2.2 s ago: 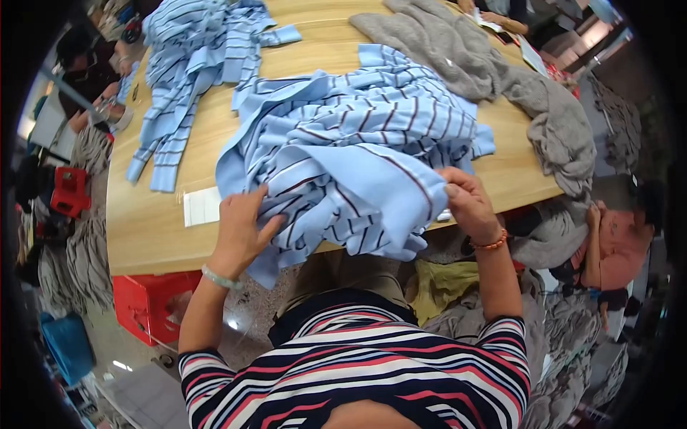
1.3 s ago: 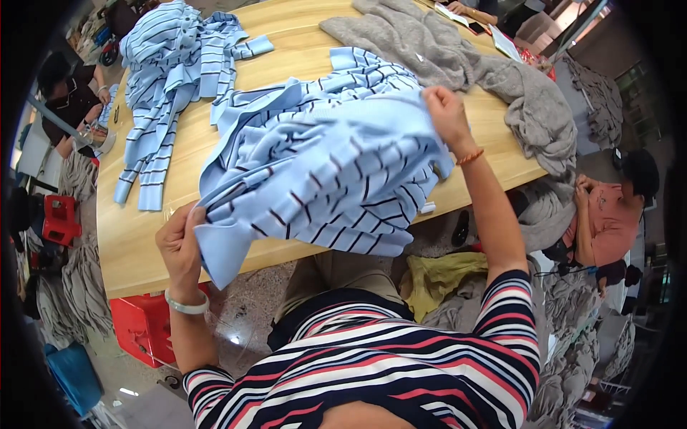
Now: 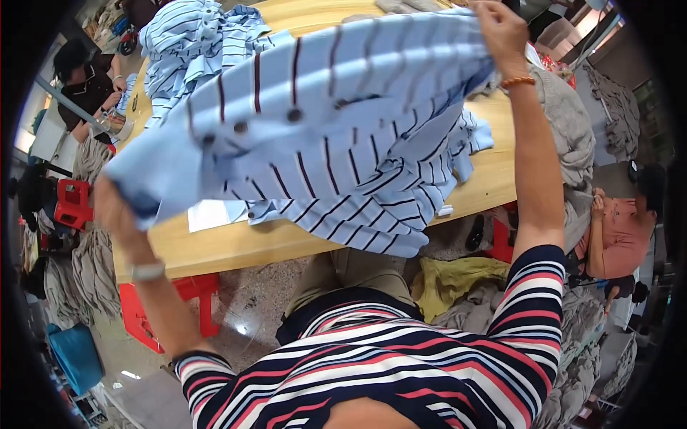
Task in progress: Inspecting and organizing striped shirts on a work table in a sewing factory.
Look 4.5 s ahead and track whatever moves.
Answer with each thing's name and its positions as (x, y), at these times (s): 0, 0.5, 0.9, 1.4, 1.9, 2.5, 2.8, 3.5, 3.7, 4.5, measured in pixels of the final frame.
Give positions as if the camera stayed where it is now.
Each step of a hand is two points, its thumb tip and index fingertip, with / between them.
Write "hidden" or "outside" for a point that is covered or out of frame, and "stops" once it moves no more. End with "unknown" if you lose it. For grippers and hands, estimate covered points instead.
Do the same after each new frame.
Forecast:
light blue striped polo shirt: (317, 118) (325, 141) (338, 149) (332, 148) (332, 139) (346, 133) (354, 130) (379, 134) (379, 135) (328, 145)
left hand: (115, 178)/(110, 165) (252, 177)/(245, 158) (254, 202)/(248, 183) (284, 193)/(278, 171) (361, 180)/(364, 171) (352, 178)/(350, 175) (348, 184)/(346, 182) (341, 185)/(344, 179) (318, 162)/(329, 149) (351, 170)/(349, 179)
right hand: (475, 6)/(478, 9) (407, 131)/(412, 94) (467, 149)/(451, 122) (367, 128)/(358, 123) (383, 165)/(377, 158) (367, 159)/(365, 151) (365, 164)/(367, 157) (356, 173)/(359, 162) (362, 179)/(362, 167) (370, 188)/(363, 175)

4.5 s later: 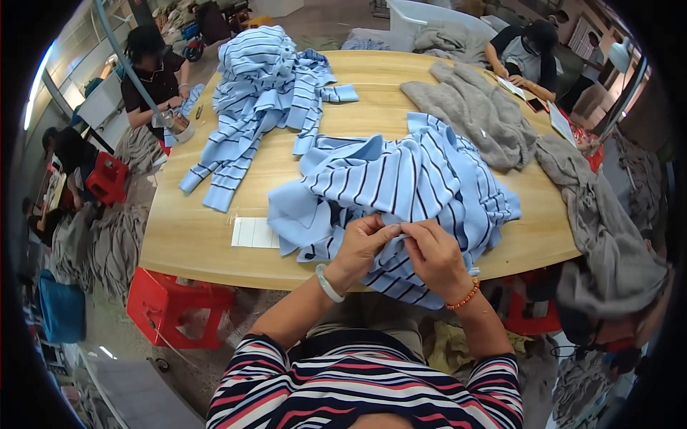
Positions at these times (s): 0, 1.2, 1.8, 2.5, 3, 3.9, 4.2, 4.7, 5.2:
light blue striped polo shirt: (381, 198) (402, 204) (394, 202) (390, 205) (387, 214) (382, 215) (384, 210) (399, 209) (403, 209)
left hand: (396, 223)/(392, 231) (382, 230)/(381, 233) (386, 227)/(385, 235) (395, 242)/(393, 248) (379, 252)/(378, 249) (365, 276)/(369, 267) (354, 273)/(363, 266) (357, 248)/(361, 243) (365, 253)/(366, 248)
right hand: (410, 240)/(407, 228) (407, 240)/(402, 228) (409, 236)/(409, 230) (413, 246)/(410, 240) (404, 252)/(405, 251) (381, 270)/(379, 264) (380, 279)/(381, 273) (377, 277)/(376, 269) (381, 270)/(381, 259)

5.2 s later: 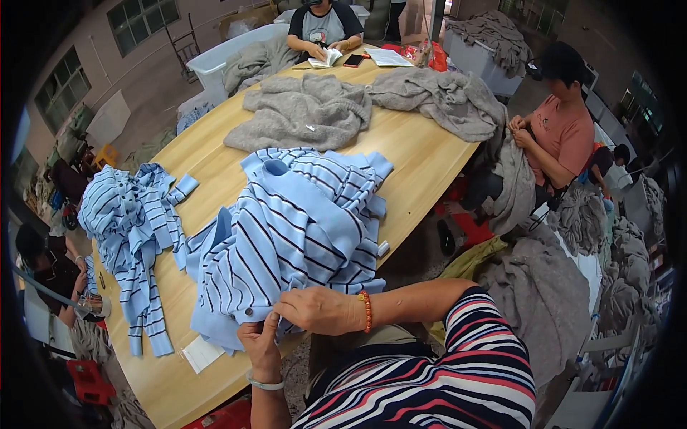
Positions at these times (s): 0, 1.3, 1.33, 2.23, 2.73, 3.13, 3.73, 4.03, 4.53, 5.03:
light blue striped polo shirt: (274, 257) (267, 266) (267, 266) (255, 280) (260, 287) (254, 275) (270, 267) (274, 268) (263, 262) (250, 268)
left hand: (275, 312)/(274, 308) (281, 315)/(281, 322) (281, 317)/(282, 322) (279, 339)/(277, 332) (283, 344)/(285, 340) (292, 343)/(294, 335) (259, 327)/(255, 317) (266, 328)/(269, 328) (276, 326)/(275, 331) (281, 320)/(283, 324)
right hand: (295, 318)/(287, 310) (305, 307)/(301, 304) (305, 307)/(300, 304) (280, 330)/(271, 325) (284, 330)/(286, 329) (294, 336)/(286, 335) (287, 339)/(286, 333) (287, 336)/(279, 332) (288, 325)/(282, 317) (293, 311)/(281, 309)

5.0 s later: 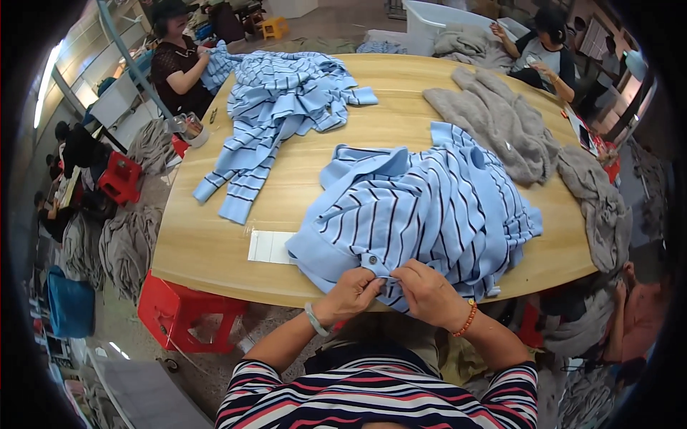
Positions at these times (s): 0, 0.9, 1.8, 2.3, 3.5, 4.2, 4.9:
light blue striped polo shirt: (397, 220) (397, 237) (392, 235) (400, 231) (404, 233) (409, 231) (414, 220)
left hand: (382, 282)/(379, 286) (350, 307)/(349, 301) (359, 308)/(361, 300) (354, 275)/(371, 273) (364, 292)/(364, 285) (361, 286)/(362, 279) (366, 289)/(361, 283)
right hand: (403, 285)/(396, 275) (396, 287)/(397, 281) (378, 312)/(380, 306) (377, 315)/(372, 308) (376, 307)/(377, 300) (376, 299)/(381, 294) (375, 287)/(373, 274)

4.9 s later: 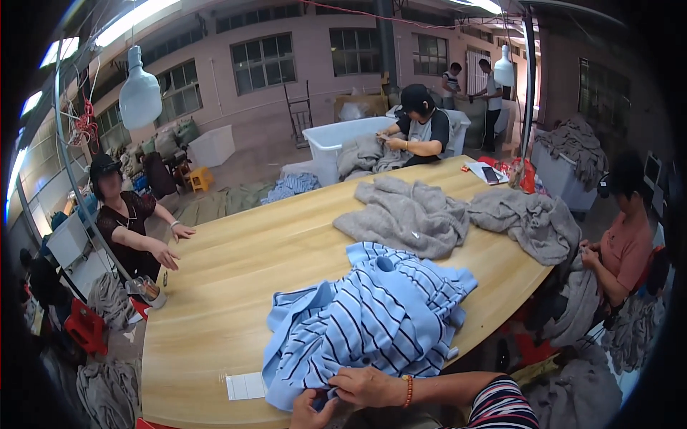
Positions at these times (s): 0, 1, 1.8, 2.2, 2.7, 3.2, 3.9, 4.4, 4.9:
light blue striped polo shirt: (349, 332) (335, 341) (356, 335) (356, 335) (359, 331) (340, 342) (338, 354) (351, 345) (357, 346)
left hand: (334, 396)/(328, 393) (337, 392)/(335, 397) (332, 400)/(324, 408) (334, 401)/(326, 410) (335, 384)/(336, 386) (325, 389)/(327, 393) (323, 407)/(321, 403) (316, 414)/(318, 411) (322, 417)/(321, 415)
right hand: (339, 392)/(332, 382) (352, 382)/(340, 381) (351, 393)/(349, 390) (351, 392)/(351, 391) (332, 383)/(331, 381) (337, 389)/(336, 384) (347, 394)/(346, 391) (328, 413)/(323, 406) (331, 420)/(327, 416)

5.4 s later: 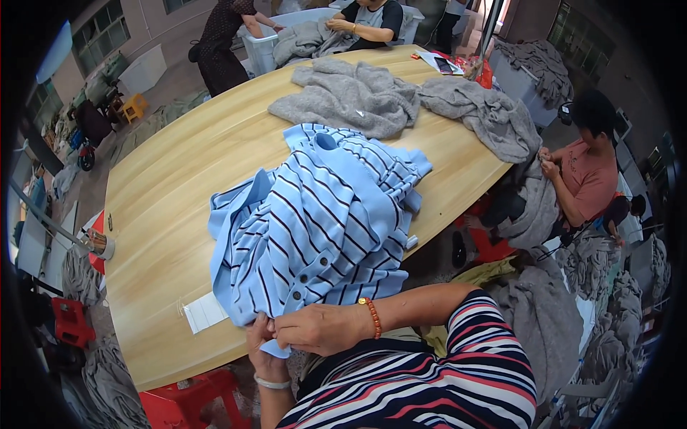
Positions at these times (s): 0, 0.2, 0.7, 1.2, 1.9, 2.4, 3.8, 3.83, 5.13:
light blue striped polo shirt: (306, 241) (304, 242) (304, 244) (302, 242) (299, 238) (299, 236) (299, 236) (297, 236) (293, 237)
left hand: (260, 316)/(261, 315) (272, 328)/(263, 314) (272, 334)/(269, 329) (269, 327)/(265, 317) (274, 331)/(271, 330) (270, 326)/(269, 329) (268, 326)/(268, 321) (269, 325)/(270, 320) (276, 317)/(276, 316)
right hand: (296, 346)/(289, 343) (297, 345)/(288, 342) (292, 344)/(288, 337) (290, 331)/(280, 319) (288, 326)/(283, 317) (290, 322)/(284, 315) (286, 325)/(281, 317) (287, 323)/(283, 315) (289, 318)/(286, 311)

